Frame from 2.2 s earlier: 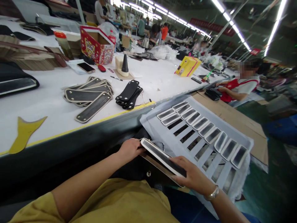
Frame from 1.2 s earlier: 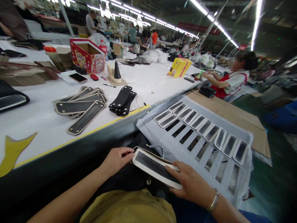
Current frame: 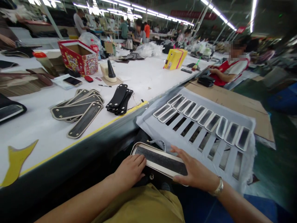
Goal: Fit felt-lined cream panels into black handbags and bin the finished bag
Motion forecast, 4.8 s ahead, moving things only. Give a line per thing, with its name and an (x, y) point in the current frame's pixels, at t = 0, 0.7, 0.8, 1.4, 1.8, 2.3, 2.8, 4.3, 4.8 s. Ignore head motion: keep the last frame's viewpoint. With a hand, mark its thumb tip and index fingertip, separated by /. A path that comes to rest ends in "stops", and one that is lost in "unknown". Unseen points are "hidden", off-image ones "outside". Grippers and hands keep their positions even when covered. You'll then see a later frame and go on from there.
black handbag with cream trim: (155, 166) (160, 168) (160, 167) (160, 165) (160, 168) (159, 167) (162, 167) (157, 165) (155, 166)
left hand: (143, 174)/(147, 161) (154, 179)/(156, 164) (162, 182)/(162, 166) (164, 174)/(168, 163) (174, 189)/(174, 183) (179, 199)/(185, 179) (182, 191)/(189, 174) (178, 199)/(187, 179) (179, 197)/(188, 179)
right hand: (174, 176)/(171, 148) (191, 179)/(192, 178) (192, 180)/(194, 179) (191, 176)/(191, 174) (192, 180)/(191, 178) (201, 172)/(195, 168) (199, 182)/(199, 189) (192, 177)/(194, 179) (191, 172)/(195, 181)

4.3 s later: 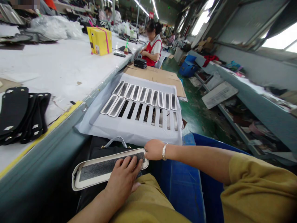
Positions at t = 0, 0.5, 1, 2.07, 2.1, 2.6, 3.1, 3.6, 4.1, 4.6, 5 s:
cream panel with grey felt lining: (112, 167) (112, 169) (111, 169) (111, 169) (111, 169) (111, 169) (113, 168) (114, 169) (116, 168) (115, 168) (118, 166)
left hand: (140, 184)/(142, 162) (140, 182)/(143, 161) (136, 180)/(142, 161) (136, 177)/(142, 160) (136, 176)/(142, 160) (135, 174)/(142, 161) (138, 171)/(143, 160) (142, 177)/(147, 159) (141, 171)/(147, 157) (142, 171)/(146, 157) (142, 176)/(145, 155)
right hand: (146, 156)/(149, 155) (143, 153)/(149, 158) (145, 165)/(150, 173) (146, 164)/(153, 170) (145, 164)/(153, 169) (147, 156)/(153, 161) (148, 154)/(153, 160) (150, 154)/(155, 160) (149, 145)/(152, 151) (147, 150)/(146, 152) (146, 152)/(144, 150)

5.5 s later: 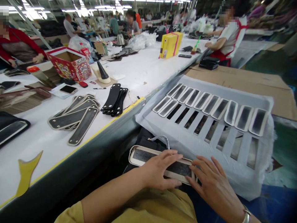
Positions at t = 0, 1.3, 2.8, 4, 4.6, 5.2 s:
left hand: (178, 184)/(181, 157) (140, 177)/(149, 165) (130, 162)/(133, 159) (135, 156)/(128, 166) (132, 148)/(127, 157) (141, 146)/(141, 150)
right hand: (190, 175)/(189, 169) (182, 172)/(173, 165) (156, 168)/(152, 162) (154, 168)/(146, 160) stops

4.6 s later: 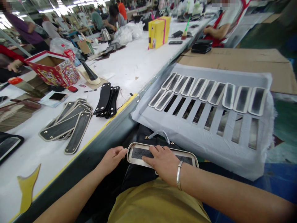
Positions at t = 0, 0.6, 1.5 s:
left hand: (128, 149)/(125, 159) (138, 145)/(139, 148) (131, 148)/(133, 144)

